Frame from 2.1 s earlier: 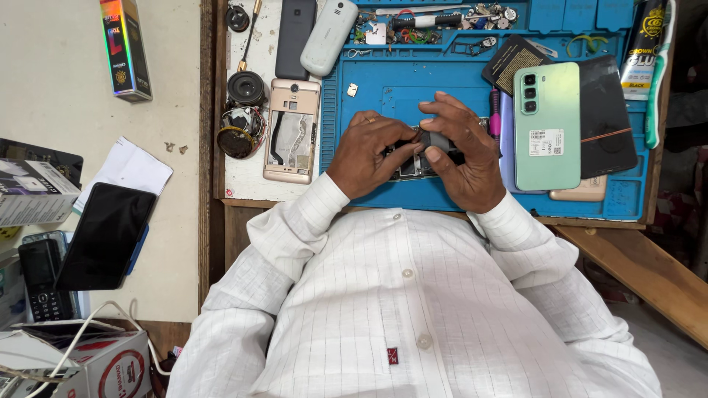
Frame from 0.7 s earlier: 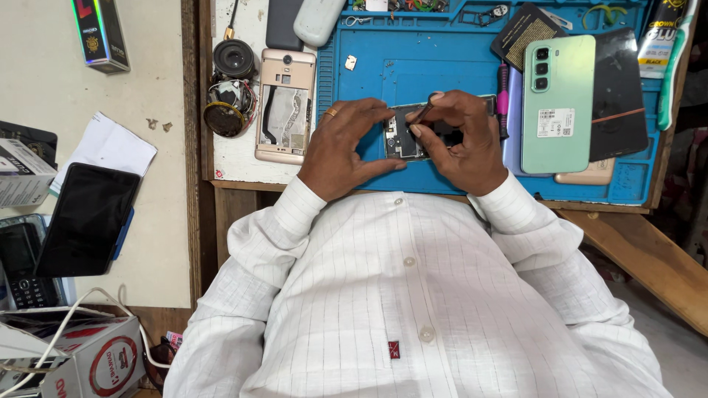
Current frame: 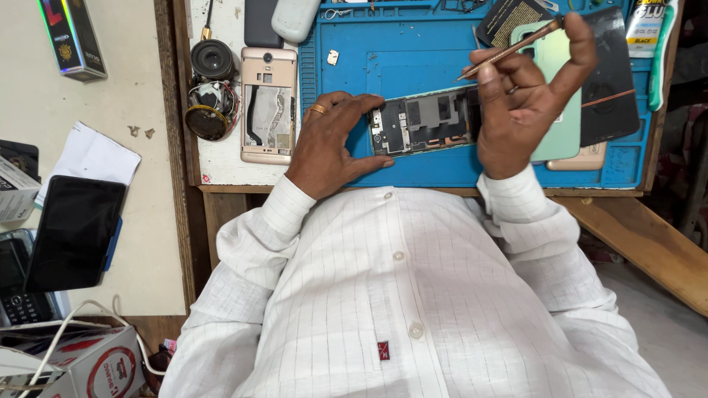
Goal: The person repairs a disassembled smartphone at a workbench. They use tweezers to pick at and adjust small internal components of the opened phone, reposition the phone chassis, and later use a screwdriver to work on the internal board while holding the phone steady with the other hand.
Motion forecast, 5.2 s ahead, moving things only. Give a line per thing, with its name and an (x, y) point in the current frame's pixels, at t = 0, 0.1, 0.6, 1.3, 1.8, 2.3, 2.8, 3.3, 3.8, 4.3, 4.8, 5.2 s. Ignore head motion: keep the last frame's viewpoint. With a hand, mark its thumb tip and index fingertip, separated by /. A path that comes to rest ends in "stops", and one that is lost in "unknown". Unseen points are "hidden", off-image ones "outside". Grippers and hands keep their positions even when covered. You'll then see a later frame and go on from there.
opened smartphone chassis with green rim: (428, 122) (424, 125) (422, 130) (421, 126) (422, 128) (424, 128) (422, 130) (419, 130) (418, 131) (418, 130) (413, 131) (410, 131)
slim copper-coloured screwdriver: (511, 49) (514, 38) (479, 51) (447, 63) (456, 84) stops
black screwdriver with white band: outside outside outside outside outside outside (493, 59) (443, 80) (420, 94) (419, 106) (413, 111) (407, 111)
left hand: (392, 167)/(380, 98) (388, 170)/(379, 100) (379, 171)/(379, 99) (377, 171)/(376, 93) (382, 165)/(376, 99) (381, 156)/(377, 102) (381, 161)/(376, 106) (385, 164)/(380, 108) (386, 163)/(380, 112) (411, 124)/(416, 93) (411, 124)/(404, 108) (408, 123)/(400, 107)
right hand: (483, 64)/(563, 33) (492, 54)/(568, 12) (502, 48)/outside (458, 72)/(473, 57) outside outside (450, 100)/(557, 20) (413, 113)/(491, 43) (402, 121)/(452, 57) (414, 105)/(430, 80) (404, 115)/(418, 96) (403, 111)/(412, 96)

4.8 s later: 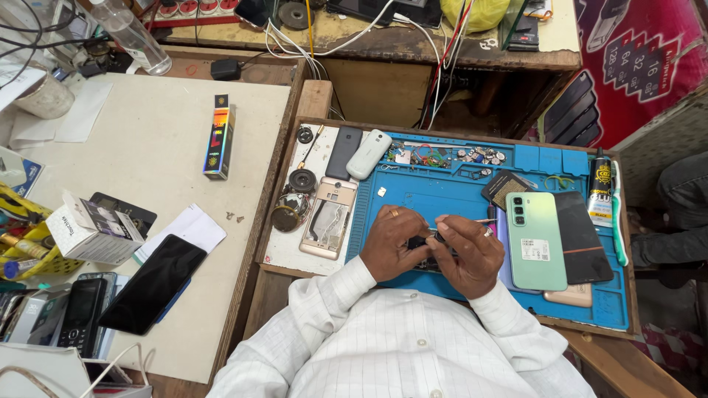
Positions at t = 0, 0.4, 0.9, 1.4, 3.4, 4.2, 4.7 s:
black screwdriver with white band: (436, 233) (431, 233) (431, 234) (414, 239) (446, 231) (451, 225) (440, 234)
right hand: (428, 238)/(440, 224) (428, 235)/(436, 224) (429, 234)/(434, 222) (415, 244)/(419, 234) (431, 248)/(462, 212) (436, 242)/(472, 209) (426, 248)/(453, 218)

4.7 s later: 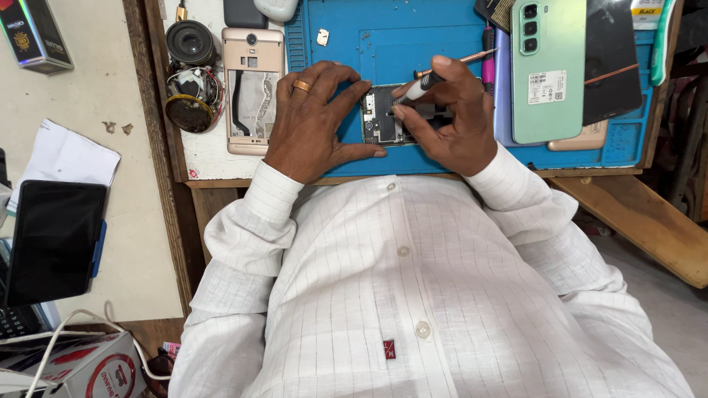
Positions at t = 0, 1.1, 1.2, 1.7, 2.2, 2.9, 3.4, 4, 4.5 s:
opened smartphone chassis with green rim: (416, 113) (413, 107) (414, 101) (404, 90) stops
black screwdriver with white band: (418, 90) (491, 56) (489, 52) (479, 57) (426, 42) (421, 49) (424, 49) (458, 34) (467, 33)
left hand: (384, 163)/(367, 87) (376, 139)/(359, 76) (371, 121)/(356, 61) (351, 85)/(347, 42) (353, 89)/(349, 42) (356, 93)/(347, 43) (369, 111)/(351, 41) (370, 114)/(356, 42) (370, 117)/(354, 39)
right hand: (400, 109)/(435, 62) (447, 72)/(561, 27) (446, 67)/(556, 29) (436, 73)/(542, 20) (398, 67)/(466, 2) (392, 73)/(453, 13) (392, 71)/(460, 10) (422, 55)/outside (430, 51)/outside

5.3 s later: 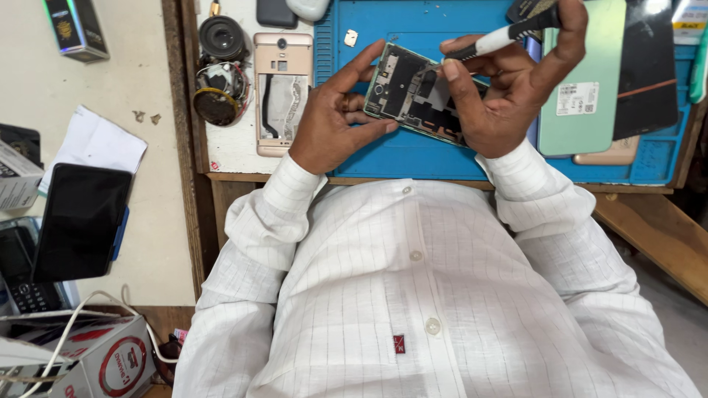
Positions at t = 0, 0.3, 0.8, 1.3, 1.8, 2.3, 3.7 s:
opened smartphone chassis with green rim: (424, 94) (421, 92) (422, 83) (420, 82) (419, 83) (418, 85) (426, 110)
black screwdriver with white band: (494, 41) (546, 39) (565, 105) (545, 98) (458, 86) (448, 91) hidden
left hand: (391, 128)/(378, 41) (373, 101)/(366, 36) (368, 92)/(356, 31) (371, 98)/(357, 30) (375, 101)/(361, 31) (375, 102)/(361, 32) (395, 147)/(376, 55)
right hand: (454, 58)/(566, 11) (492, 60)/(632, 26) (521, 115)/(656, 97) (499, 109)/(612, 86) (431, 103)/(503, 58) (425, 106)/(488, 64) unknown

